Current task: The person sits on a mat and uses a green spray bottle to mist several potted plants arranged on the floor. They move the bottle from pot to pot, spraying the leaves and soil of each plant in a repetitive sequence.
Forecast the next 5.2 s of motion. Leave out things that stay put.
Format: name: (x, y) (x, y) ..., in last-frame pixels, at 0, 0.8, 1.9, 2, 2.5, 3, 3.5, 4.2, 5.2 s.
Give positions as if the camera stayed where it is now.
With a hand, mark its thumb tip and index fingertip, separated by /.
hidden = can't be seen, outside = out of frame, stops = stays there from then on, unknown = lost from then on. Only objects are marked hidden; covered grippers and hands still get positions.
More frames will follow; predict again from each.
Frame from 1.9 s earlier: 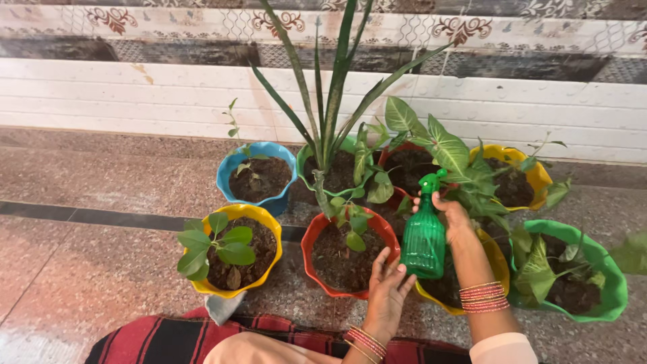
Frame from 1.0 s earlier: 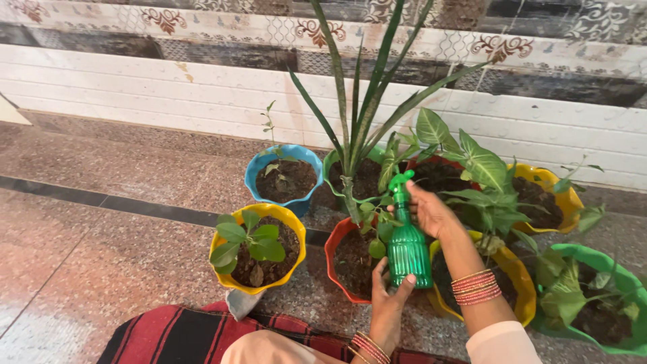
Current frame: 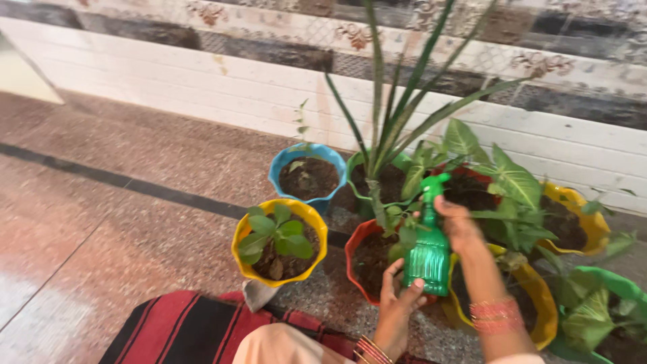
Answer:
green spray bottle: (428, 246) (330, 223) (337, 309) (334, 313) (334, 324) (395, 361) outside (447, 363) (479, 357)
left hand: (419, 280)/(404, 260) (320, 255)/(312, 245) (345, 328)/(339, 314) (341, 332)/(338, 320) (344, 348)/(337, 332) outside/(385, 345) outside outside/(400, 343) outside/(415, 343)
right hand: (436, 194)/(423, 197) (334, 180)/(325, 186) (325, 269)/(318, 269) (323, 273)/(315, 275) (322, 285)/(312, 285) (421, 316)/(399, 303) (436, 335)/(417, 321) (491, 342)/(474, 322) (554, 356)/(527, 330)

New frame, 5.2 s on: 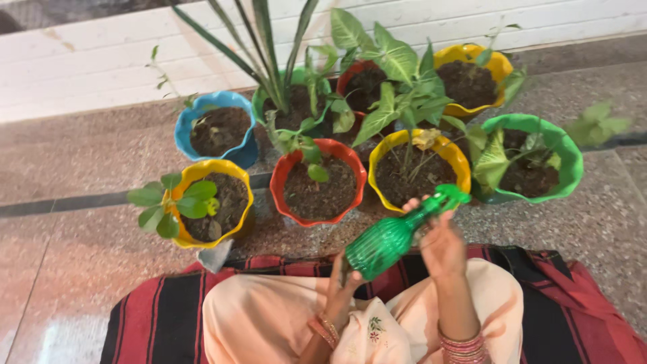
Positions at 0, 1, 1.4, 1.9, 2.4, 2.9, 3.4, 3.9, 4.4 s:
green spray bottle: (394, 237) (482, 225) (508, 179) (475, 144) (473, 144) (393, 149) (359, 147) (357, 150) (340, 150)
left hand: (359, 272)/(347, 246) (449, 248)/(430, 219) (461, 216)/(442, 176) (469, 173)/(444, 160) (468, 170)/(440, 156) (379, 200)/(368, 176) (337, 187)/(323, 176) (337, 187)/(328, 177) (326, 194)/(328, 182)
right hand: (448, 211)/(427, 197) (544, 210)/(522, 201) (606, 157)/(557, 139) (513, 104)/(492, 108) (510, 108)/(494, 108) (419, 99)/(396, 86) (383, 101)/(372, 114) (370, 106)/(364, 110) (346, 101)/(340, 108)

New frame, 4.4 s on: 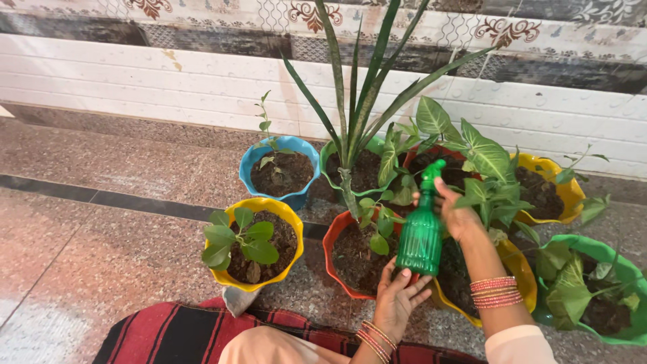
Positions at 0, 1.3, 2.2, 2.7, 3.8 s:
green spray bottle: (423, 226) (404, 227) (306, 214) (304, 213) (314, 305)
left hand: (406, 270)/(402, 255) (401, 270)/(394, 255) (300, 254)/(295, 245) (295, 251)/(292, 244) (321, 322)/(310, 303)
right hand: (439, 181)/(426, 184) (397, 184)/(392, 188) (303, 176)/(299, 178) (304, 168)/(301, 179) (296, 261)/(289, 267)

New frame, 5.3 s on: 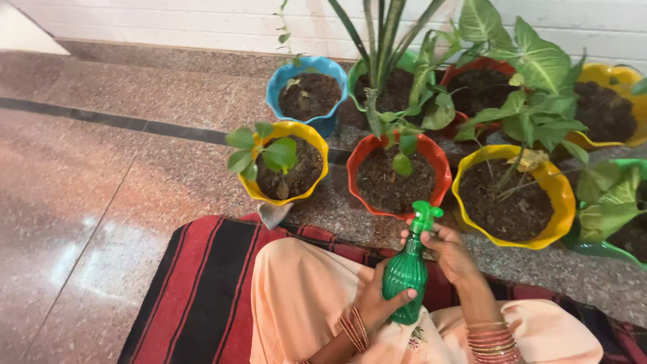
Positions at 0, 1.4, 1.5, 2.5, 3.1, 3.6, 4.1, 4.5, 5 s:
green spray bottle: (408, 269) (449, 254) (447, 252) (508, 251) (576, 249) (589, 246) (614, 163) (557, 166) (566, 168)
left hand: (413, 292)/(399, 260) (417, 286)/(404, 252) (413, 285)/(402, 252) (462, 279)/(447, 243) (547, 268)/(520, 233) (552, 259)/(525, 221) (578, 206)/(538, 170) (551, 193)/(510, 174) (558, 206)/(515, 175)
right hand: (421, 231)/(409, 222) (502, 232)/(485, 219) (506, 232)/(486, 220) (588, 235)/(548, 221) (637, 217)/(597, 206) outside/(644, 230) outside (621, 131)/(593, 130) (627, 131)/(599, 128)

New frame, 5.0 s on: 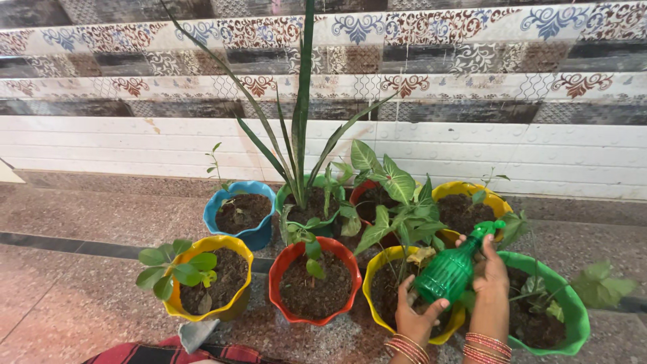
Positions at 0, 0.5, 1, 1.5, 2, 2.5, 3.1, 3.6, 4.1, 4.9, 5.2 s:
green spray bottle: (453, 268) (457, 272) (457, 275) (398, 287) (371, 264) (367, 258) (365, 260) (332, 252) (326, 258) (325, 257) (305, 244)
left hand: (446, 302)/(413, 276) (456, 310)/(420, 281) (449, 309)/(419, 281) (383, 348)/(364, 298) (358, 299)/(338, 281) (353, 287)/(337, 278) (354, 285)/(339, 278) (328, 275)/(331, 272) (321, 279)/(327, 279) (319, 285)/(324, 278) (301, 288)/(303, 267)
right hand: (490, 235)/(475, 233) (488, 239)/(477, 237) (492, 240)/(480, 237) (439, 248)/(410, 219) (402, 223)/(382, 230) (394, 219)/(383, 224) (383, 223)/(379, 223) (331, 207)/(328, 218) (318, 215)/(319, 222) (325, 217)/(323, 221) (308, 191)/(301, 194)

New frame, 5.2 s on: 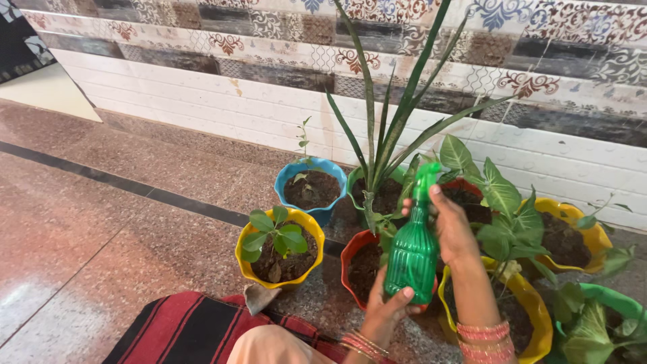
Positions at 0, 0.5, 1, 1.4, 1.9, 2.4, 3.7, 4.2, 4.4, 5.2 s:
green spray bottle: (416, 243) (341, 236) (343, 237) (342, 239) (341, 302) (336, 306) outside outside outside outside
left hand: (410, 287)/(400, 263) (345, 266)/(343, 259) (346, 265)/(341, 260) (346, 269)/(343, 261) (349, 324)/(345, 313) (344, 331)/(341, 314) outside/(393, 359) outside outside outside/(393, 362)
right hand: (436, 189)/(417, 189) (333, 193)/(329, 203) (336, 198)/(332, 205) (336, 197)/(331, 206) (314, 259)/(309, 264) (313, 265)/(306, 268) (404, 319)/(392, 313) (420, 320)/(402, 314) (428, 322)/(408, 316) (420, 316)/(402, 311)

